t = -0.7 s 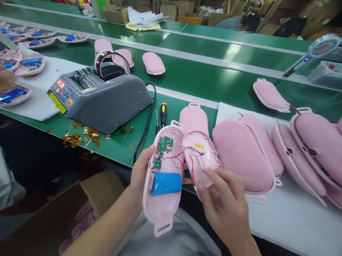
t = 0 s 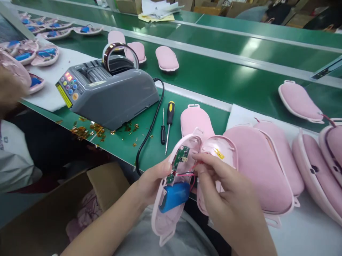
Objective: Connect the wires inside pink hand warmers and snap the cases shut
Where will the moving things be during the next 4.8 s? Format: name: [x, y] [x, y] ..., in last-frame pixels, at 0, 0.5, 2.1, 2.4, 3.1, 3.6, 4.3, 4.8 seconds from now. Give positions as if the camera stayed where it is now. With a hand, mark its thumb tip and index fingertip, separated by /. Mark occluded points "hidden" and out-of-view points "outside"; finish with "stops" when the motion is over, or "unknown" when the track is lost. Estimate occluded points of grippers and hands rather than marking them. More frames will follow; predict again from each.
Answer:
pink hand warmer: [190, 181] [187, 179] [194, 173] [200, 173] [198, 178] [202, 179] [203, 180] [204, 163]
left hand: [175, 166]/[197, 160] [173, 152]/[198, 162] [168, 144]/[192, 153] [173, 143]/[196, 157] [184, 148]/[204, 162] [202, 178]/[210, 147] [190, 169]/[198, 150] [195, 181]/[199, 156]
right hand: [202, 170]/[190, 160] [208, 165]/[208, 165] [208, 160]/[208, 179] [212, 166]/[206, 177] [205, 170]/[205, 183] [204, 170]/[209, 178] [213, 164]/[205, 153] unknown

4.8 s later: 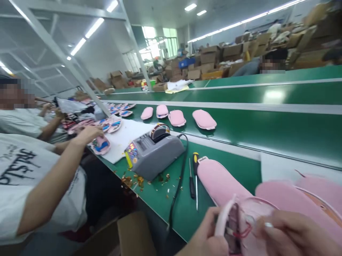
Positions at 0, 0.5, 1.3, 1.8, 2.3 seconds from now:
pink hand warmer: [240, 229] outside outside [247, 254] hidden
left hand: [233, 251]/[235, 217] [217, 234]/[232, 211] [239, 251]/[245, 218] outside/[238, 205] unknown

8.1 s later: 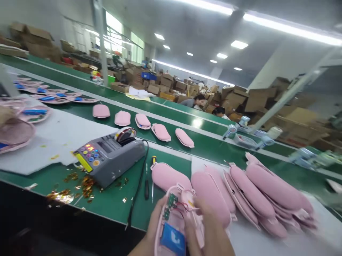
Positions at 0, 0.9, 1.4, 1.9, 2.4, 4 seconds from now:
pink hand warmer: [179, 222] [197, 226] [189, 217] [187, 213] [187, 223] hidden
left hand: [175, 189]/[186, 198] [184, 199]/[192, 200] [177, 201]/[174, 178] [185, 204]/[190, 204] [177, 206]/[189, 192] unknown
right hand: [185, 221]/[187, 202] [213, 229]/[208, 223] [207, 223]/[203, 219] unknown

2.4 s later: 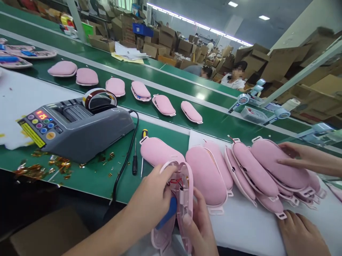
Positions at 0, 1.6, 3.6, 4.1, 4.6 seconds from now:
pink hand warmer: [175, 205] hidden hidden hidden [157, 186]

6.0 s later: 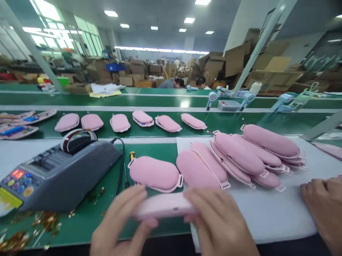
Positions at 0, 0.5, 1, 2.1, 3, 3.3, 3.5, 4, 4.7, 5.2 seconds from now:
pink hand warmer: [166, 207] [181, 115] [188, 122] stops
pink hand warmer: [168, 124] [169, 126] [168, 123] [186, 231] [184, 231] [183, 231] [183, 226] [179, 231] stops
left hand: [147, 206]/[147, 190] [173, 109]/[170, 110] [163, 111]/[162, 114] [145, 194]/[174, 198] [160, 196]/[175, 183] [159, 195]/[174, 180] [161, 202]/[167, 181] [162, 200]/[161, 177] [155, 192]/[167, 175] [164, 195]/[167, 174]
right hand: [196, 200]/[184, 189] [183, 107]/[186, 107] [158, 137]/[171, 116] [210, 209]/[204, 192] [175, 193]/[175, 207] [173, 195]/[179, 206] [173, 192]/[177, 203] [172, 199]/[177, 209] [173, 196]/[177, 205] [172, 199]/[177, 206]

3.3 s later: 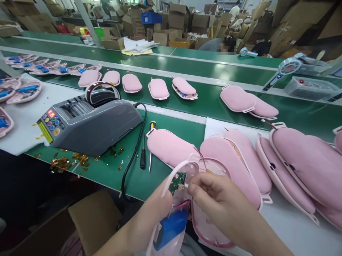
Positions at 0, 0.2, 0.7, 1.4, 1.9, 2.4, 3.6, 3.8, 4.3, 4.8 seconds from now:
pink hand warmer: [187, 210] [190, 206] [190, 213] [191, 211] [192, 210] [197, 218] [187, 217] [188, 216] [192, 217] [192, 219]
left hand: [174, 187]/[196, 171] [175, 198]/[186, 168] [176, 192]/[178, 160] [170, 180]/[186, 159] [180, 189]/[187, 159] [178, 172]/[185, 159] [178, 181]/[188, 160] [176, 182]/[188, 159] [178, 187]/[184, 158] unknown
right hand: [189, 187]/[194, 202] [191, 185]/[194, 200] [187, 191]/[191, 206] [190, 188]/[192, 201] [187, 189]/[192, 202] [200, 156]/[195, 154] [186, 182]/[195, 198] [188, 184]/[188, 200] [192, 185]/[198, 200] [191, 187]/[195, 203]

